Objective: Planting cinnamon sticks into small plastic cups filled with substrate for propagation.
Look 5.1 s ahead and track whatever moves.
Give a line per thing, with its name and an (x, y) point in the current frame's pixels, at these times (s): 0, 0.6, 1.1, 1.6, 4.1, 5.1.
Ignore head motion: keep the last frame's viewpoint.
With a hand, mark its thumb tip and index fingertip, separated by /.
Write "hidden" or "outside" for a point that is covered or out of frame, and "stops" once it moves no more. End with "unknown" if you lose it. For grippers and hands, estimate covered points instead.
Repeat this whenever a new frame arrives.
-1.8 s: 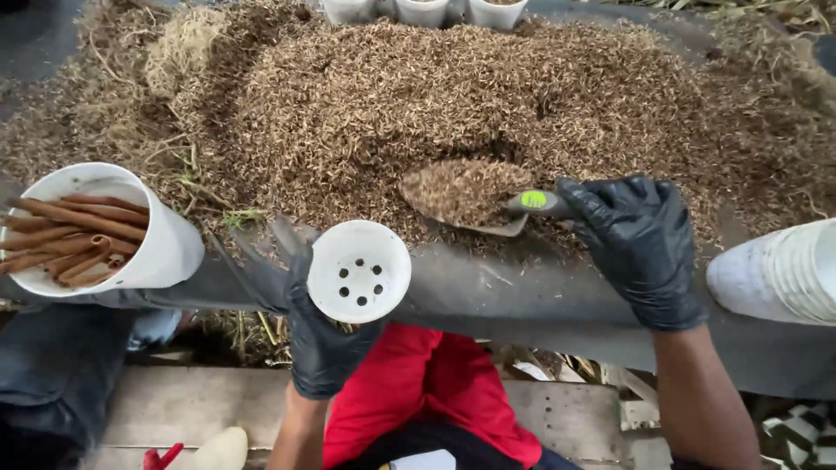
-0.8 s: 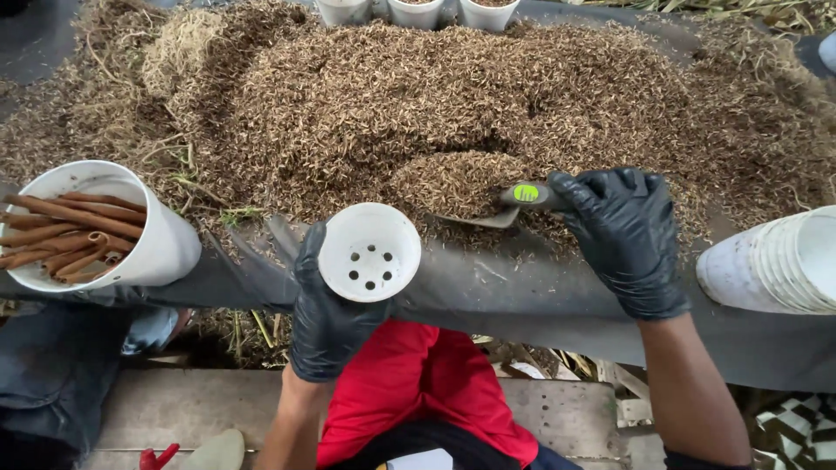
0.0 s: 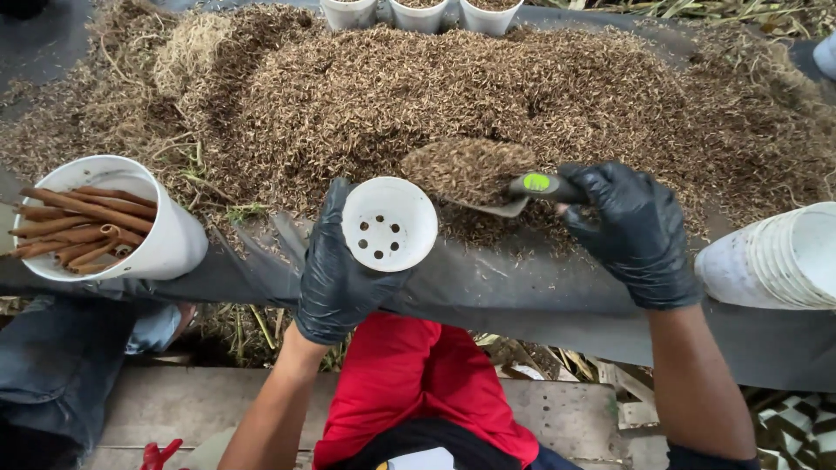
white plastic cup with drainage holes: (388, 225) (411, 203) (433, 163) (435, 173) (436, 185) (436, 185)
garden trowel with gray and green handle: (506, 180) (495, 183) (509, 136) (502, 134) (596, 278) (572, 222)
left hand: (413, 261)/(337, 191) (441, 241)/(370, 156) (458, 207)/(407, 112) (447, 217)/(404, 123) (453, 227)/(404, 133) (452, 226)/(406, 135)
right hand: (560, 200)/(568, 160) (557, 181)/(553, 139) (570, 90)/(596, 90) (565, 98)/(560, 76) (668, 321)/(649, 265) (631, 240)/(642, 212)

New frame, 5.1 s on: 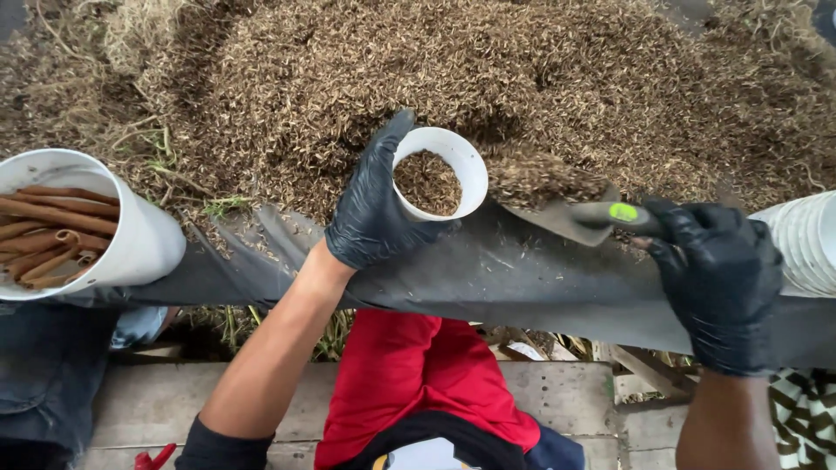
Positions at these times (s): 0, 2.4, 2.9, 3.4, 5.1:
white plastic cup with drainage holes: (439, 175) (449, 187) stops
garden trowel with gray and green handle: (583, 209) hidden hidden (595, 182) hidden
left hand: (457, 220)/(405, 119) (468, 242)/(436, 124) (464, 240)/(438, 124) (471, 239)/(433, 136) (472, 226)/(441, 139)

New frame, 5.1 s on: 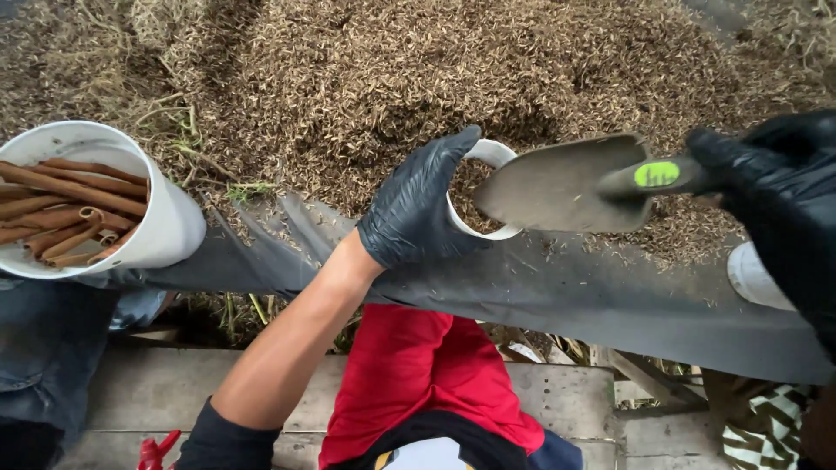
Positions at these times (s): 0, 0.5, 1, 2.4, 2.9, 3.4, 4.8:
white plastic cup with drainage holes: (483, 191) (486, 188) (480, 173) (474, 165) (475, 167) (474, 167) (484, 185)
garden trowel with gray and green handle: hidden hidden (628, 315) (589, 209) (561, 203) (591, 255) (611, 177)
left hand: (502, 228)/(481, 138) (497, 240)/(469, 134) (494, 228)/(450, 124) (486, 212)/(439, 114) (488, 213)/(441, 114) (489, 215)/(439, 115) (489, 226)/(465, 130)

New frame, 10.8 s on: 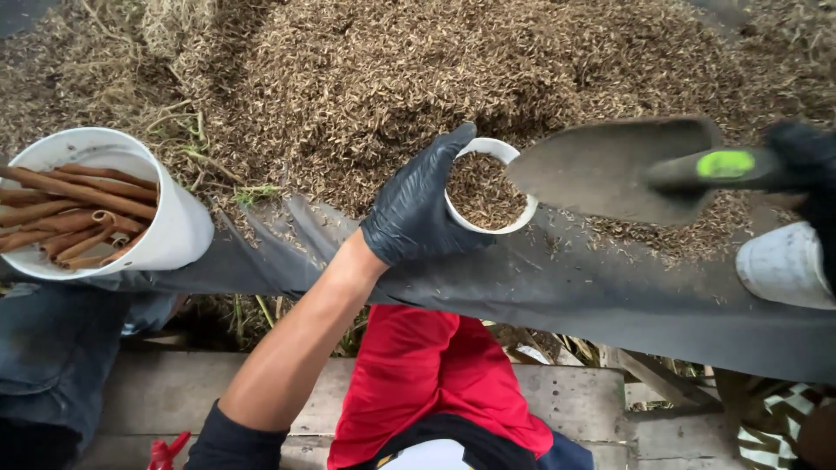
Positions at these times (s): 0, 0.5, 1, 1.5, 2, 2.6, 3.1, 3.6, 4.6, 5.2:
white plastic cup with drainage holes: (490, 187) (479, 158) (461, 150) (447, 135) (455, 139) (458, 141) (477, 154) (485, 165) (488, 177) (454, 172)
garden trowel with gray and green handle: hidden (643, 242) (554, 196) (577, 180) (640, 93) (554, 94) (568, 105) (584, 113) (596, 118) (578, 102)
left hand: (497, 234)/(471, 134) (493, 203)/(439, 109) (485, 198)/(405, 96) (479, 172)/(395, 93) (481, 177)/(408, 90) (484, 185)/(407, 91) (501, 197)/(446, 107) (504, 206)/(460, 122) (495, 225)/(470, 117) (466, 221)/(437, 101)

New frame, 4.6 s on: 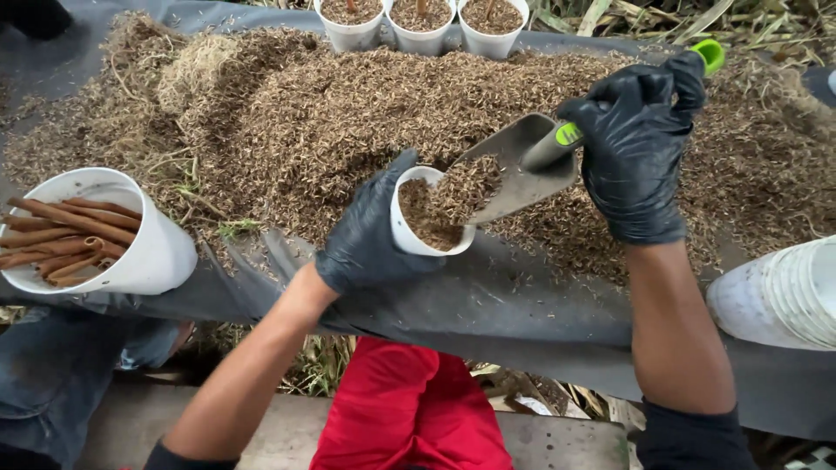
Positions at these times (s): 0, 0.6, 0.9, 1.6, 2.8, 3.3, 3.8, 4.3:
white plastic cup with drainage holes: (432, 211) (401, 206) (408, 215) (410, 218) (415, 224) (420, 233) stops
garden trowel with gray and green handle: (532, 159) (508, 145) (505, 161) (507, 163) (500, 164) (510, 160) (521, 157) (490, 147)
left hand: (445, 257)/(409, 158) (415, 252)/(381, 145) (417, 260)/(394, 158) (418, 263)/(393, 163) (414, 274)/(391, 171) (416, 281)/(398, 185) (417, 285)/(407, 185) (417, 280)/(405, 181)
right hand: (564, 98)/(594, 111) (520, 86)/(564, 91) (533, 102)/(525, 97) (520, 101)/(568, 111) (517, 108)/(553, 110) (530, 98)/(574, 92) (535, 86)/(570, 62) (502, 86)/outside

